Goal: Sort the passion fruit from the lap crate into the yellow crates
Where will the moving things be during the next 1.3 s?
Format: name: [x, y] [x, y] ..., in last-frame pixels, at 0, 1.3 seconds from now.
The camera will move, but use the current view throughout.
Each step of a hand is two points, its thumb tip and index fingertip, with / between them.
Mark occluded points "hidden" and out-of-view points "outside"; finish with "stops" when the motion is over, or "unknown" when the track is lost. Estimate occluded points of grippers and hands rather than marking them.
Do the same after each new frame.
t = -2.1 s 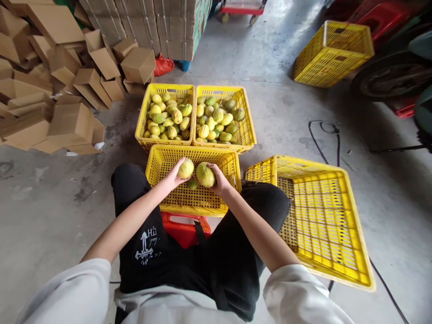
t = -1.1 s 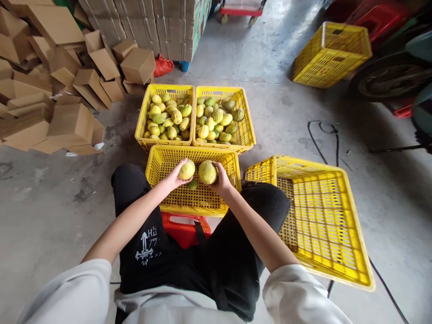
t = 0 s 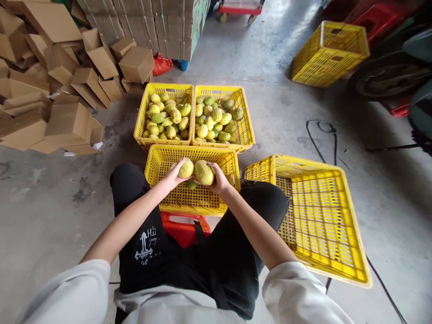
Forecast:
small yellow passion fruit: [186, 168] [176, 172]
left hand: [187, 157]/[186, 159] [177, 161]/[174, 164]

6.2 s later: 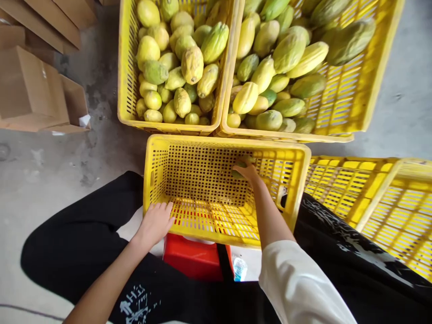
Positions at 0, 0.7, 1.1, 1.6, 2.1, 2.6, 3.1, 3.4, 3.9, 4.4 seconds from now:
green passion fruit: hidden [228, 193] [217, 285] [292, 266] [267, 259] [257, 257] [262, 252] [262, 256] [243, 238] [245, 244]
oval yellow-green passion fruit: hidden [220, 171] [187, 230] [203, 228] [202, 221] [199, 223] [202, 231] [201, 218] [193, 215] [177, 211]
left hand: [172, 216]/[171, 204] [181, 209]/[181, 187] [193, 222]/[195, 201] [189, 216]/[208, 210] [192, 211]/[212, 203] [193, 212]/[206, 204] [194, 224]/[209, 212] [185, 209]/[202, 202] [180, 204]/[196, 195] [168, 204]/[181, 194]

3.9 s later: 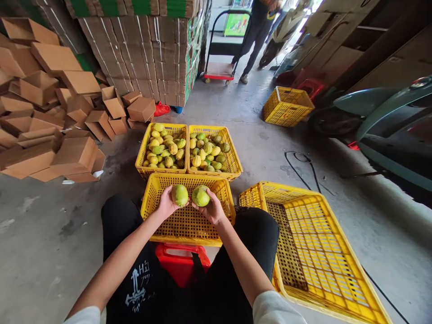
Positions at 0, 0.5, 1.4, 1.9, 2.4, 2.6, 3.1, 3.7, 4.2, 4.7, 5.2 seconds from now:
oval yellow-green passion fruit: [180, 195] [172, 195] [182, 191] [177, 193] [171, 196] [175, 194] [181, 190] [168, 195] [162, 197] [171, 192] [181, 198]
left hand: [174, 186]/[181, 185] [169, 187]/[174, 187] [176, 184]/[182, 182] [172, 186]/[178, 184] [170, 188]/[172, 186] [169, 187]/[175, 185] [178, 182]/[182, 181] [167, 187]/[169, 188] [159, 189]/[159, 192] [165, 183]/[170, 186] [174, 187]/[184, 192]

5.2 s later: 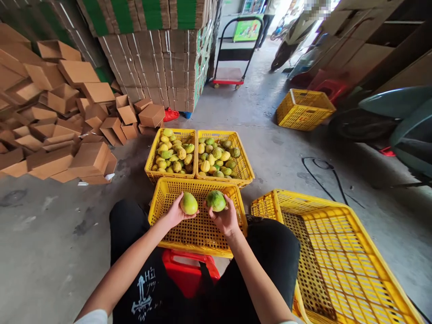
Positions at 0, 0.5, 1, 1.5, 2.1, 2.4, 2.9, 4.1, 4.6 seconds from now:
green passion fruit: [216, 201] [209, 200] [208, 204] [215, 201] [210, 201] [208, 202] [209, 206] [205, 206] [204, 208]
oval yellow-green passion fruit: [189, 203] [172, 205] [180, 196] [189, 196] [170, 203] [167, 206] [182, 200] [172, 201] [174, 205]
left hand: [182, 192]/[192, 198] [168, 198]/[175, 199] [175, 190]/[182, 190] [188, 191]/[188, 187] [166, 197]/[169, 195] [164, 197]/[170, 199] [177, 193]/[184, 192] [169, 193]/[175, 192] [171, 199]/[173, 195]
right hand: [221, 195]/[216, 194] [216, 199]/[210, 194] [214, 199]/[211, 196] [220, 194]/[215, 193] [216, 196]/[211, 193] [215, 197]/[208, 193] [214, 198]/[209, 197] [213, 201]/[208, 198] [207, 197]/[201, 195]

